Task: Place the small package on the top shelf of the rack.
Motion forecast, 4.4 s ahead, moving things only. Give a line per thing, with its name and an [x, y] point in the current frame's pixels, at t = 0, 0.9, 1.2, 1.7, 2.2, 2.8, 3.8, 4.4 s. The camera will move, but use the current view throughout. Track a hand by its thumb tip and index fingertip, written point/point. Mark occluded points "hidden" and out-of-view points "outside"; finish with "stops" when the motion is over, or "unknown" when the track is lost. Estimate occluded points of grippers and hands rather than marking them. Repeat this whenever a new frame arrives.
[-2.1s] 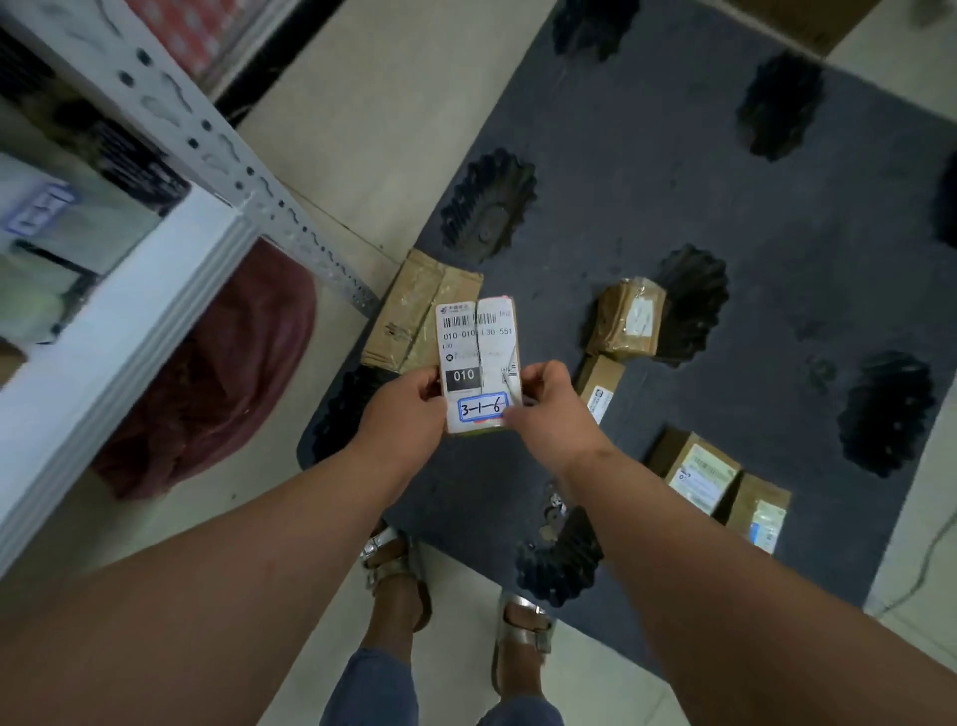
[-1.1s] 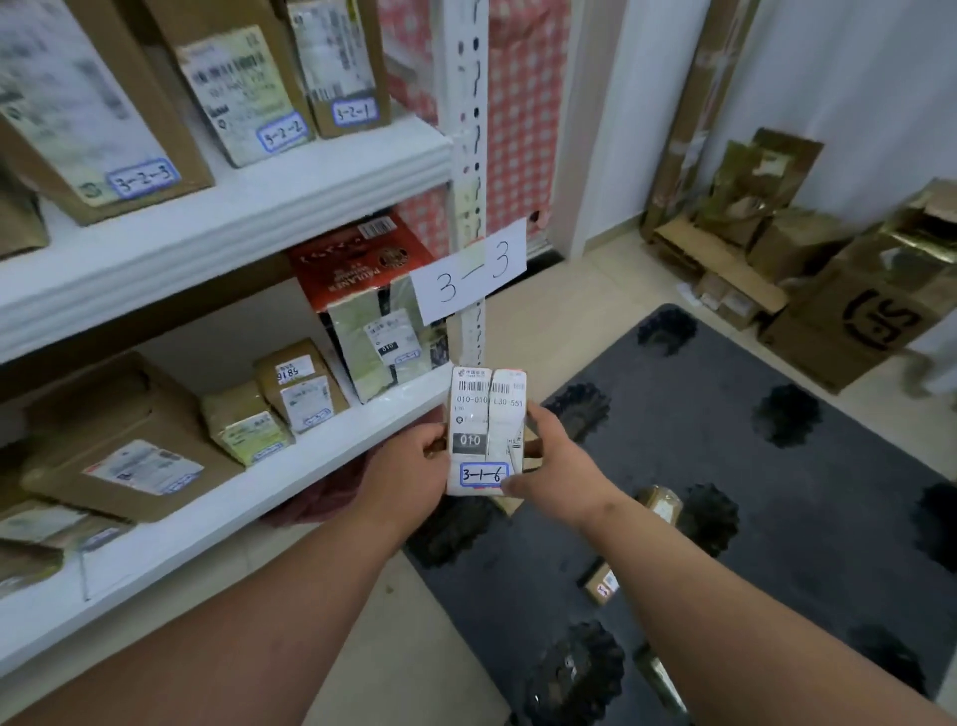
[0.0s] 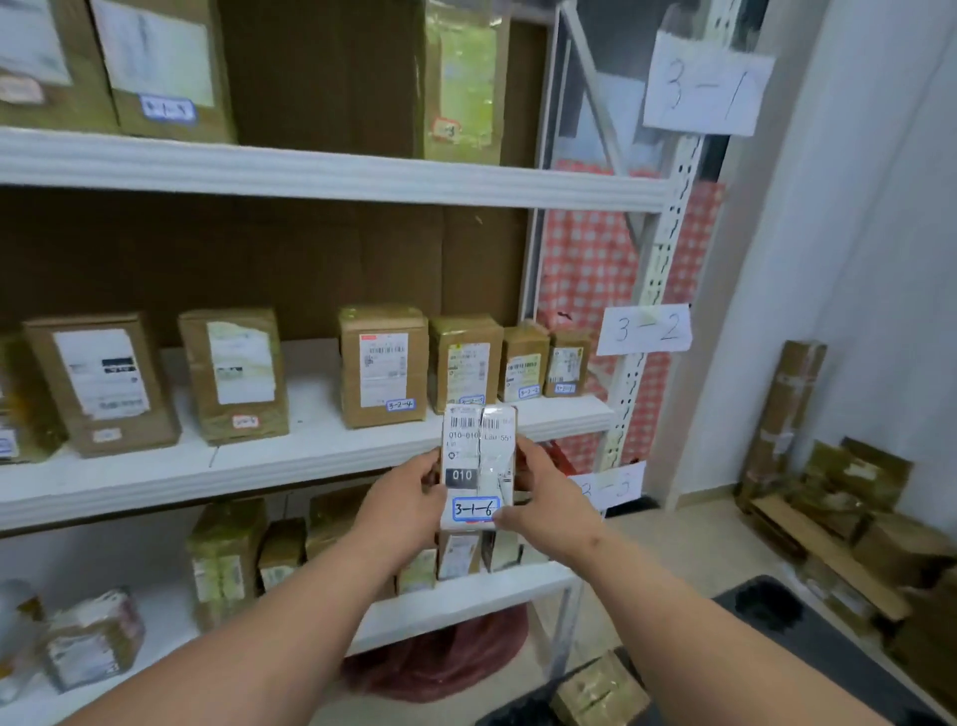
small white package labeled 3-1-6: [478, 466] [626, 322] [670, 291] [734, 288] [611, 300] [367, 301] [105, 63] [82, 31]
left hand: [447, 482]/[463, 447] [583, 379]/[578, 255] [628, 353]/[626, 223] [688, 357]/[690, 225] [574, 366]/[557, 241] [341, 361]/[319, 259] [128, 139]/[56, 24] [106, 84]/outside
right hand: [496, 520]/[503, 437] [643, 390]/[659, 279] [685, 366]/[699, 265] [751, 366]/[769, 258] [630, 371]/[652, 260] [406, 374]/[416, 257] [147, 152]/[160, 29] [134, 110]/[138, 48]

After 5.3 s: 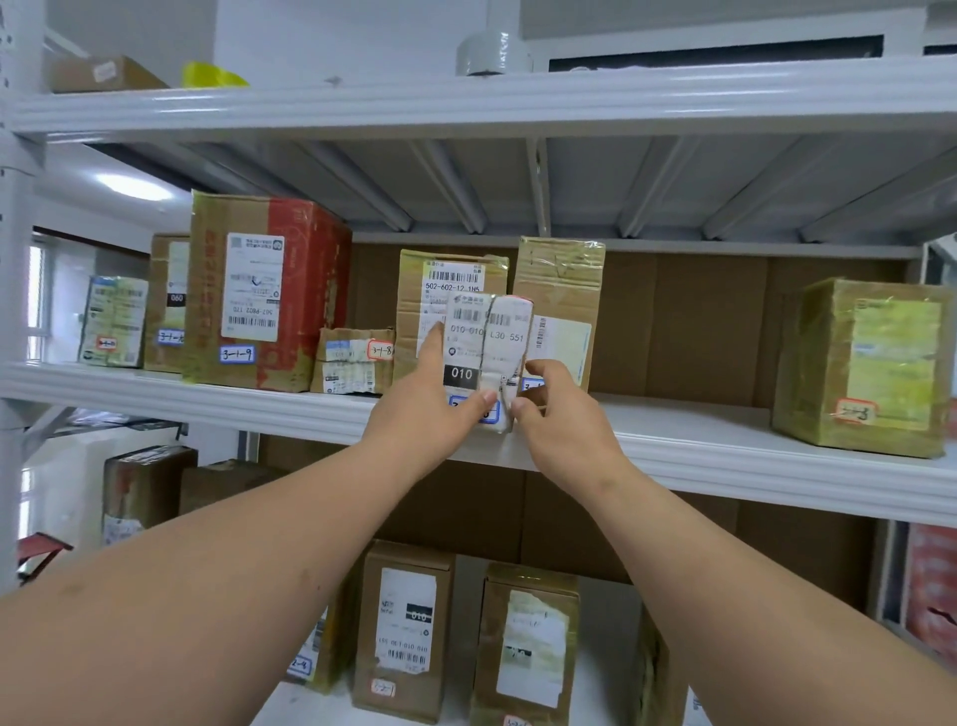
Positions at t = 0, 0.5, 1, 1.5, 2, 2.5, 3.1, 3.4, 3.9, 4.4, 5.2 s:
small white package labeled 3-1-6: [484, 359] [486, 350] [493, 353] [487, 353] [497, 355] [481, 354] [507, 354] [553, 356] [569, 358] [565, 359] [557, 357]
tall brown box labeled 3-1-5: [558, 314] [558, 314] [558, 314] [557, 327] [555, 329] [555, 328] [591, 331] [638, 334] [648, 333] stops
left hand: [489, 390]/[442, 318] [518, 402]/[473, 282] [527, 413]/[471, 290] [517, 411]/[461, 295] [522, 410]/[467, 296] [508, 406]/[448, 300] [533, 405]/[470, 301] [573, 407]/[520, 305] [589, 412]/[535, 309] [563, 405]/[530, 323] [542, 399]/[526, 395]
right hand: [515, 390]/[522, 357] [515, 390]/[520, 356] [570, 376]/[603, 351] [564, 380]/[583, 387] [590, 375]/[602, 369] [553, 377]/[572, 377] [592, 378]/[620, 385] [640, 385]/[665, 390] [665, 377]/[698, 342] [575, 388]/[567, 362] [568, 395]/[558, 379]

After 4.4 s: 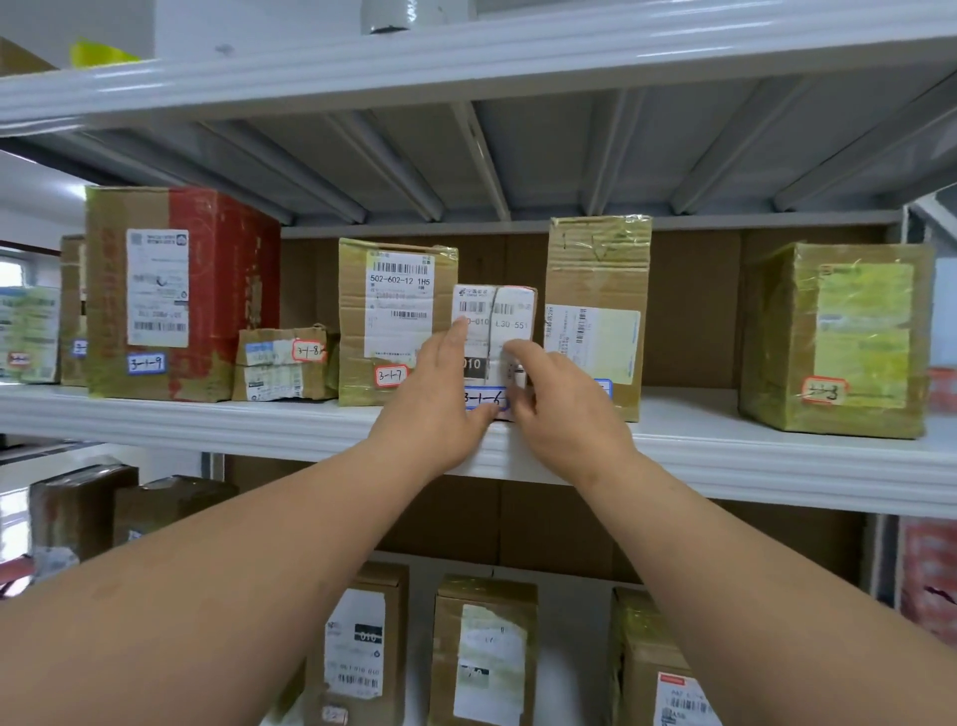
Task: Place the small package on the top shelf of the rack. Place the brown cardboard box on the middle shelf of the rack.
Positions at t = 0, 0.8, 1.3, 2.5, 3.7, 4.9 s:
left hand: [500, 400]/[460, 311] [478, 395]/[467, 392] [500, 409]/[483, 384] [530, 478]/[499, 398] unknown
right hand: [509, 381]/[501, 353] [504, 389]/[498, 372] [596, 383]/[607, 344] [574, 423]/[584, 417] unknown

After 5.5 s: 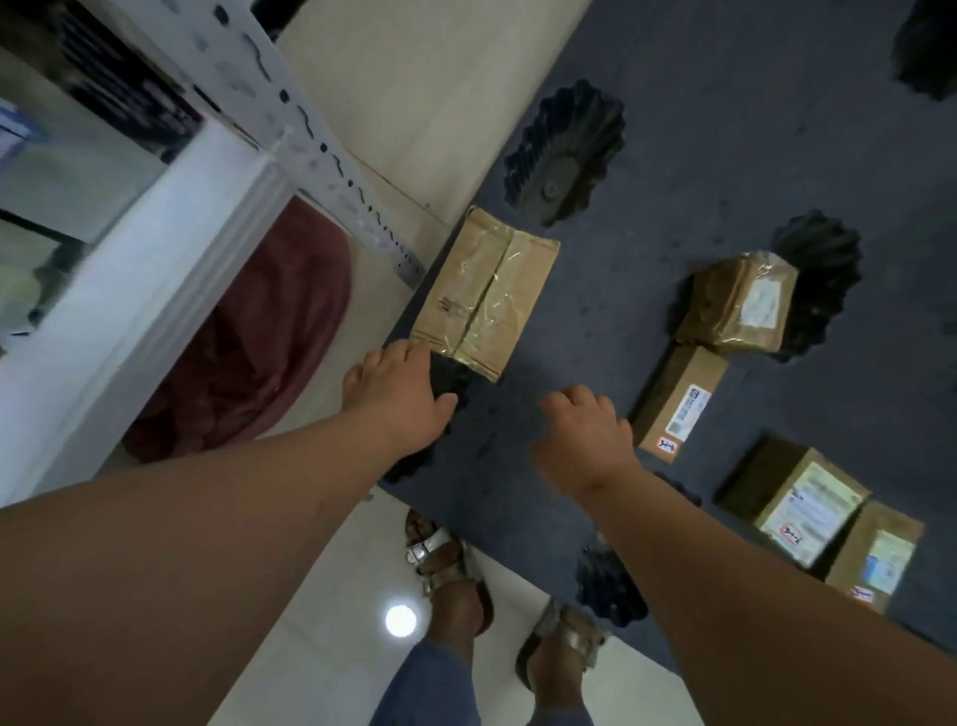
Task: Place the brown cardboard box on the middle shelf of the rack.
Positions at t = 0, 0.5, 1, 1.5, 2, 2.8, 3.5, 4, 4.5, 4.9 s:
taped brown cardboard box labeled 3-2-5: [486, 293] [489, 290] [484, 325] [559, 321] [744, 209] hidden hidden hidden hidden hidden
left hand: [456, 389]/[424, 340] [452, 343]/[422, 319] [449, 355]/[425, 357] [481, 370]/[456, 360] [568, 382]/[510, 283] unknown
right hand: [540, 439]/[543, 409] [483, 382]/[500, 364] [494, 388]/[517, 378] [569, 405]/[606, 395] outside/[956, 329] unknown

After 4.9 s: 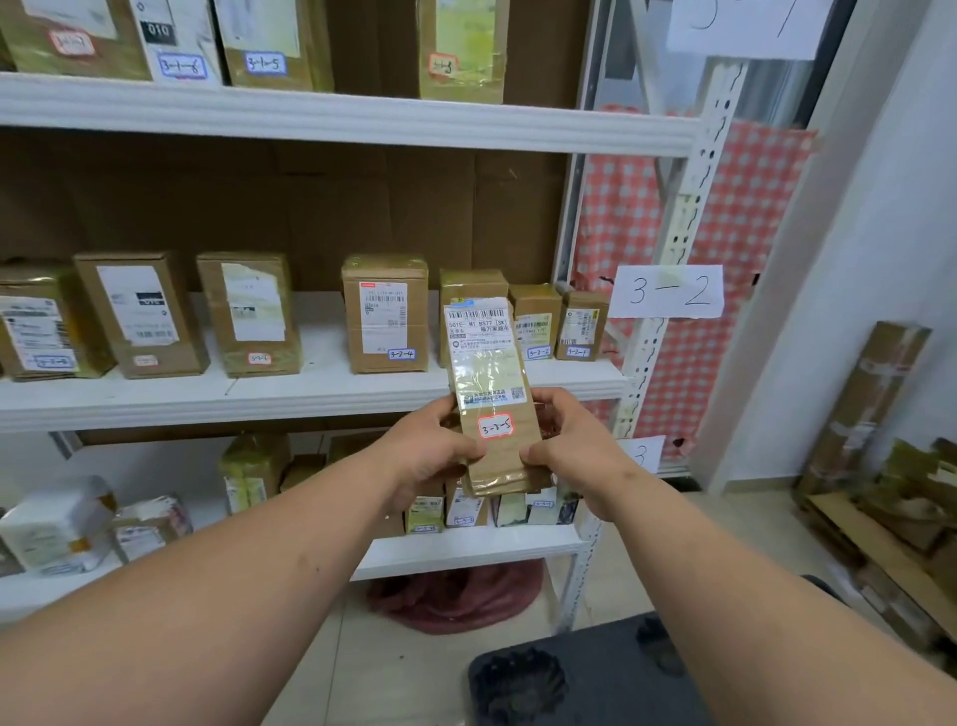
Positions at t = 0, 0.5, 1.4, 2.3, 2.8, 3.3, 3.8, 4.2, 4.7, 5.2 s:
taped brown cardboard box labeled 3-2-5: [492, 395] [471, 391] [372, 428] [291, 382] [286, 356] [280, 329] [302, 314] [312, 314] stops
left hand: [481, 458]/[484, 409] [455, 452]/[465, 408] [352, 457]/[368, 439] [283, 417]/[282, 365] [272, 444]/[258, 337] [249, 403]/[241, 314] [264, 384]/[284, 305] [280, 379]/[299, 309] [279, 373]/[300, 318] [282, 372]/[303, 333]
right hand: [526, 457]/[518, 401] [509, 444]/[498, 399] [415, 466]/[402, 435] [328, 447]/[326, 393] [307, 424]/[316, 361] [303, 388]/[312, 336] [324, 370]/[327, 322] [327, 366]/[332, 326] [329, 352]/[338, 348] [333, 362]/[330, 353]

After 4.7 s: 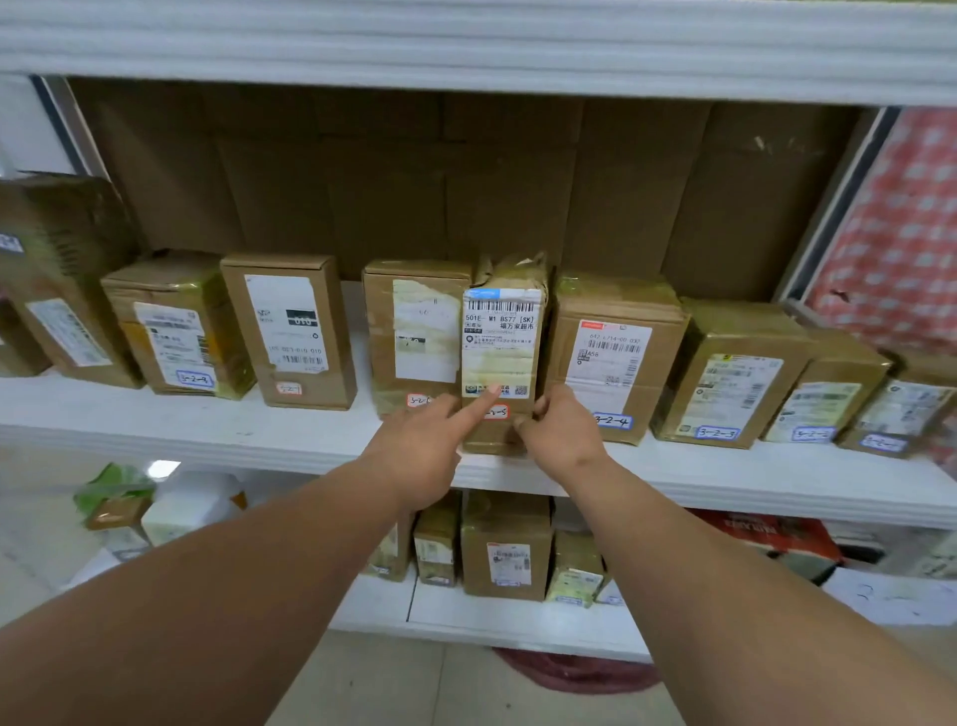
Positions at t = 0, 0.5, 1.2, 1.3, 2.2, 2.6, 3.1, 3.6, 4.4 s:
taped brown cardboard box labeled 3-2-5: [501, 356] [500, 346] [482, 339] [490, 341] [485, 335] [494, 335] stops
left hand: [455, 442]/[494, 371] [455, 435]/[485, 380] [458, 353]/[441, 266] [461, 350]/[451, 262] [433, 383]/[444, 311] [438, 390]/[446, 335] [427, 398]/[429, 359] [425, 419]/[430, 377] [415, 444]/[419, 391]
right hand: [523, 417]/[535, 412] [523, 429]/[514, 408] [509, 380]/[515, 381] [510, 391]/[516, 385] [489, 418]/[491, 419] [489, 419]/[491, 425] [483, 416]/[483, 419] [470, 427]/[468, 426] [449, 421]/[454, 401]

